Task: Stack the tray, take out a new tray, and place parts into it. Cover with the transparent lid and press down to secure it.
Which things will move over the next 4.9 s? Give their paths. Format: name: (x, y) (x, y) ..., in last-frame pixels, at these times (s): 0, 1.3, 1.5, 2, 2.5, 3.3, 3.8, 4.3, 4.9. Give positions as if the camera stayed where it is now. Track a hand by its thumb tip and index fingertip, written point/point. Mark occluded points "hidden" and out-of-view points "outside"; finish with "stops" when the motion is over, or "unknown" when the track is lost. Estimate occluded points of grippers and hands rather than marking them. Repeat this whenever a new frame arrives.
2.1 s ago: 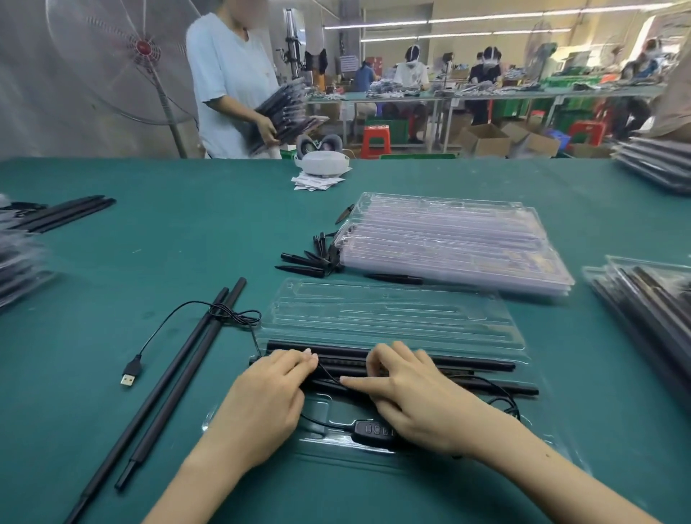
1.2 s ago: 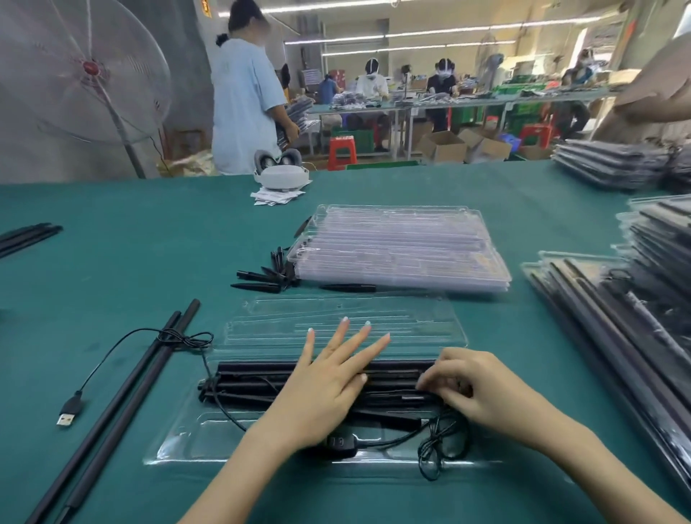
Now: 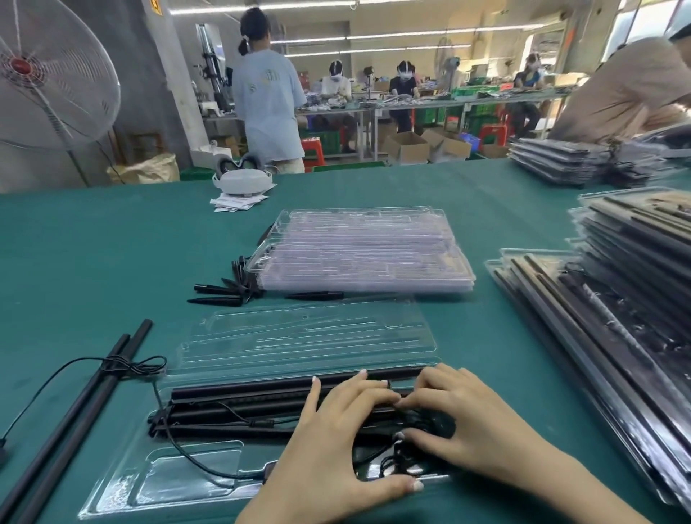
clear plastic clamshell tray with lid: (292, 411) (292, 411) (292, 411) (292, 411) (292, 411) (292, 411) (304, 408) (308, 405) (295, 449)
black LED light bars with USB cable and controller: (283, 413) (292, 413) (290, 412) (285, 413) (286, 412) (285, 411) (290, 410) (290, 417) (282, 434)
left hand: (423, 488)/(413, 398) (444, 486)/(389, 441) (409, 468)/(395, 448) (395, 464)/(372, 483) (396, 444)/(401, 391) (403, 441)/(402, 377) (401, 442)/(399, 379) (398, 455)/(402, 391) (391, 487)/(369, 387)
right hand: (398, 436)/(391, 413) (412, 452)/(405, 427) (410, 456)/(404, 426) (409, 452)/(405, 427) (411, 452)/(405, 431) (416, 450)/(404, 425) (422, 324)/(434, 298) (425, 343)/(417, 329) (424, 507)/(401, 412)

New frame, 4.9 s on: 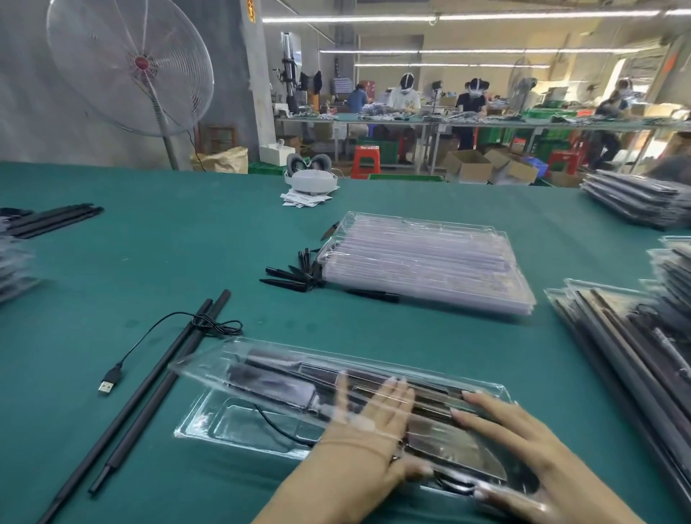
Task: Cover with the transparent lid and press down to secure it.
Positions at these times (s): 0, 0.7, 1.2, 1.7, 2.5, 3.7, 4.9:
clear plastic clamshell tray with lid: (362, 416) (361, 422) (373, 426) (359, 414) (362, 426) (343, 413) (377, 423)
black LED light bars with USB cable and controller: (343, 405) (347, 407) (356, 410) (348, 398) (349, 409) (331, 392) (376, 420)
left hand: (441, 470)/(426, 381) (419, 508)/(431, 411) (141, 326)/(156, 319) (205, 332)/(214, 319) (301, 339)/(341, 311) (413, 447)/(422, 380) (430, 392)/(441, 399)
right hand: (472, 493)/(460, 405) (474, 483)/(459, 398) (490, 477)/(458, 405) (484, 477)/(468, 414) (479, 502)/(452, 421) (425, 433)/(421, 369) (556, 464)/(542, 448)

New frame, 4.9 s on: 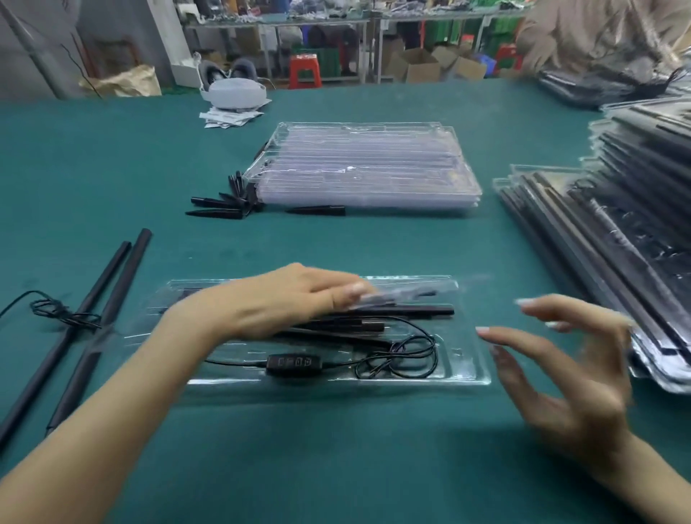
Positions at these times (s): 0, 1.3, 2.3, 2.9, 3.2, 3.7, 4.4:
clear plastic clamshell tray with lid: (318, 330) (289, 333) (310, 329) (303, 329) (302, 331) (301, 334) (290, 330)
black LED light bars with USB cable and controller: (318, 327) (307, 332) (299, 314) (294, 313) (293, 314) (291, 316) (285, 313)
left hand: (370, 287)/(387, 296) (372, 295)/(391, 301) (376, 364)/(394, 325) (369, 358)/(399, 331) (371, 369)/(398, 331) (367, 363)/(399, 340) (396, 292)/(403, 252)
right hand: (497, 332)/(485, 320) (363, 375)/(363, 368) (364, 426)/(381, 391) (365, 428)/(380, 394) (473, 408)/(461, 457) (388, 329)/(375, 282) (384, 338)/(382, 280)

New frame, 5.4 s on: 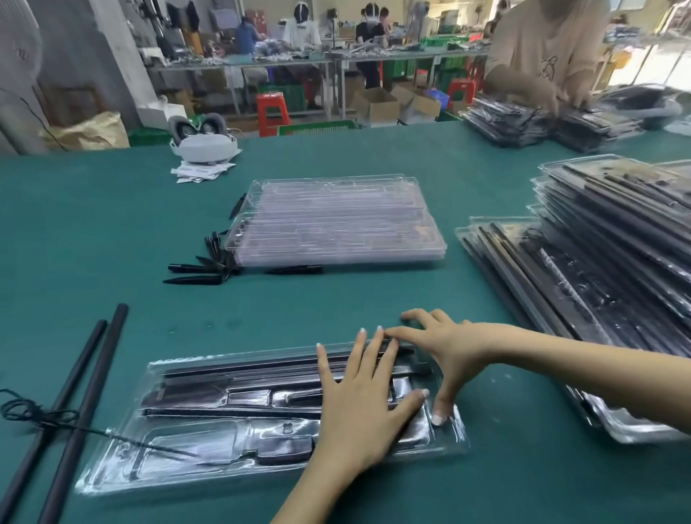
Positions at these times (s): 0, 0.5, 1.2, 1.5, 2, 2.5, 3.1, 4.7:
clear plastic clamshell tray with lid: (281, 408) (276, 416) (281, 408) (275, 406) (276, 402) (277, 403) (296, 370) (317, 414)
black LED light bars with USB cable and controller: (272, 393) (265, 402) (274, 387) (272, 380) (272, 376) (270, 378) (276, 360) (314, 387)
left hand: (421, 386)/(397, 329) (442, 399)/(399, 329) (423, 399)/(399, 330) (422, 397)/(392, 317) (423, 390)/(392, 316) (422, 389)/(396, 317) (427, 322)/(368, 270) (319, 437)/(312, 348)
right hand: (435, 425)/(380, 328) (434, 422)/(380, 329) (447, 381)/(456, 374) (422, 402)/(446, 416) (417, 397)/(440, 415) (423, 391)/(442, 415) (426, 338)/(430, 355) (457, 389)/(510, 424)

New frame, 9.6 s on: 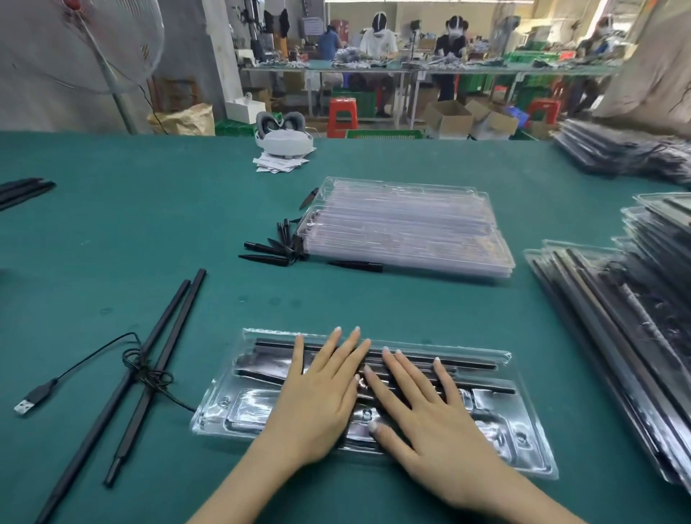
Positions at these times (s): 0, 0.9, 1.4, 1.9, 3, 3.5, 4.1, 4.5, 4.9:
clear plastic clamshell tray with lid: (373, 398) (366, 397) (365, 397) (367, 400) (384, 401) (379, 403) (381, 398) (379, 402) (387, 405)
left hand: (355, 372)/(368, 330) (388, 406)/(374, 337) (376, 422)/(375, 333) (374, 421)/(368, 337) (223, 398)/(215, 362) (215, 397)/(214, 402) (204, 396)/(208, 392) (200, 412)/(191, 447) (219, 403)/(218, 415)
right hand: (367, 418)/(365, 371) (358, 412)/(371, 331) (367, 415)/(374, 330) (368, 412)/(374, 330) (232, 393)/(250, 316) (216, 394)/(230, 323) (217, 405)/(230, 333) (210, 391)/(221, 330) (274, 348)/(279, 332)

